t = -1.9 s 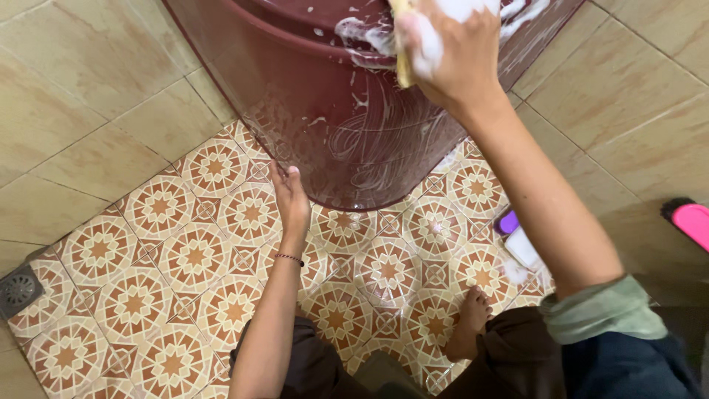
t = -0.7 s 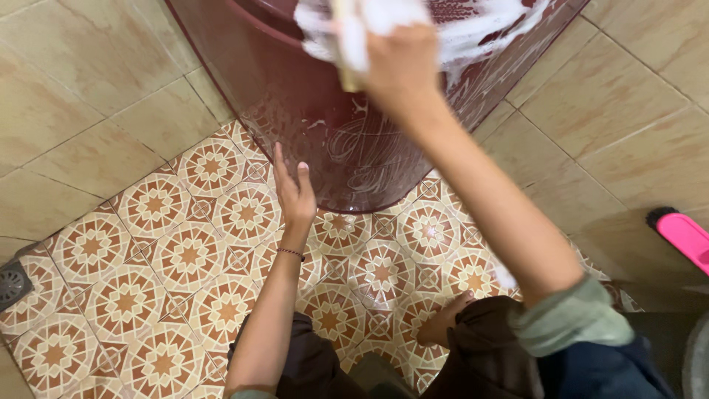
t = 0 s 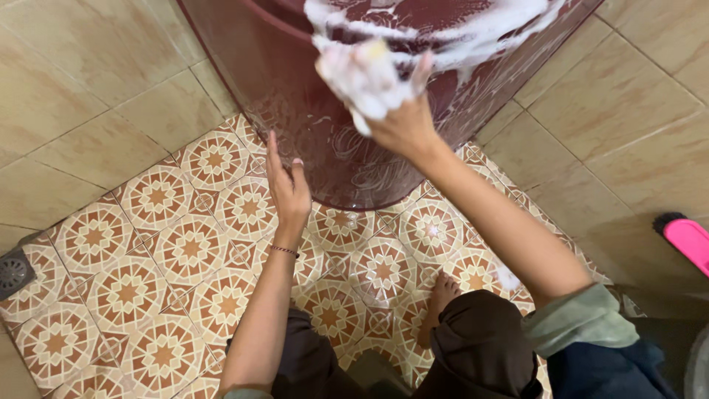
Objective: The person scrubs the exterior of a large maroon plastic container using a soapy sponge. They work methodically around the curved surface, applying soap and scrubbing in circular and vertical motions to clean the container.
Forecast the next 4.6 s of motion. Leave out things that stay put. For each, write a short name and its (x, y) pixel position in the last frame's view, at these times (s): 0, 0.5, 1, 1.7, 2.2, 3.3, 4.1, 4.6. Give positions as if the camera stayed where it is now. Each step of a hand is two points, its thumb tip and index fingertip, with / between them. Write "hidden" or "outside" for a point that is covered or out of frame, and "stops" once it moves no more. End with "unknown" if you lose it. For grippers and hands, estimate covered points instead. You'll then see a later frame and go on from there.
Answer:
yellow soapy sponge: (357, 69) (406, 85) (381, 130) (353, 144) (335, 151) (360, 195) (370, 199) (309, 163)
left hand: (295, 162)/(271, 132) (299, 164)/(275, 136) (304, 169)/(276, 138) (371, 158)/(355, 138) (359, 157)/(335, 146) (377, 197)/(371, 194) (378, 198)/(371, 196) (334, 180)/(317, 165)
right hand: (353, 86)/(333, 65) (385, 111)/(374, 93) (385, 147)/(360, 135) (381, 147)/(370, 141) (448, 172)/(453, 146) (445, 175)/(452, 146) (439, 180)/(444, 152) (432, 177)/(436, 149)

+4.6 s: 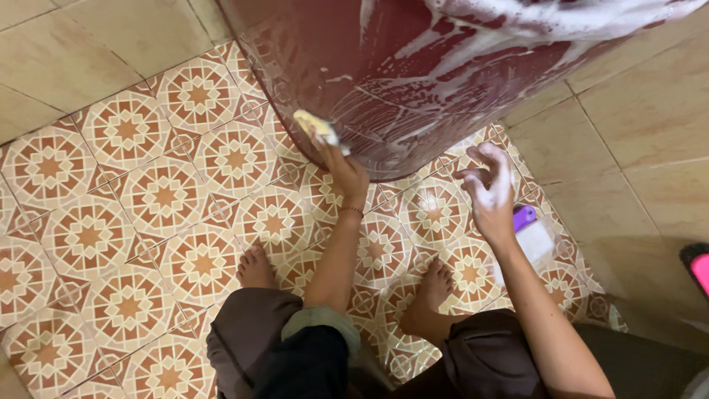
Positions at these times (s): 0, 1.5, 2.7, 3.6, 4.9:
yellow soapy sponge: (319, 131) (362, 178) (356, 171) (361, 46) (440, 30)
left hand: (345, 155)/(328, 134) (368, 173)/(356, 168) (349, 166)/(335, 159) (405, 85)/(357, 58) (477, 79)/(454, 41)
right hand: (471, 180)/(482, 147) (454, 180)/(463, 150) (454, 179)/(462, 148) (461, 175)/(468, 144) (462, 171)/(470, 140)

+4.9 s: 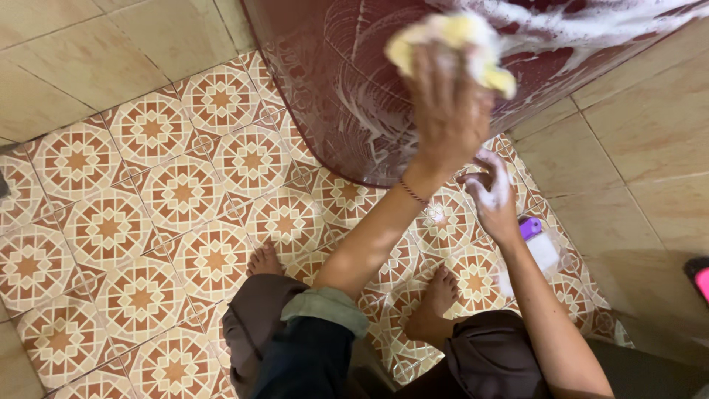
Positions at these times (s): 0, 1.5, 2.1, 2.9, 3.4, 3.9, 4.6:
yellow soapy sponge: (451, 51) (330, 126) (332, 129) (332, 136) (364, 82) outside outside
left hand: (484, 94)/(463, 60) (343, 134)/(322, 122) (338, 138)/(323, 122) (334, 125)/(319, 109) (388, 96)/(356, 60) outside (436, 36)/outside
right hand: (471, 181)/(479, 152) (462, 181)/(465, 156) (446, 180)/(438, 172) (444, 179)/(437, 175) (468, 177)/(460, 168) (527, 161)/(523, 149) outside

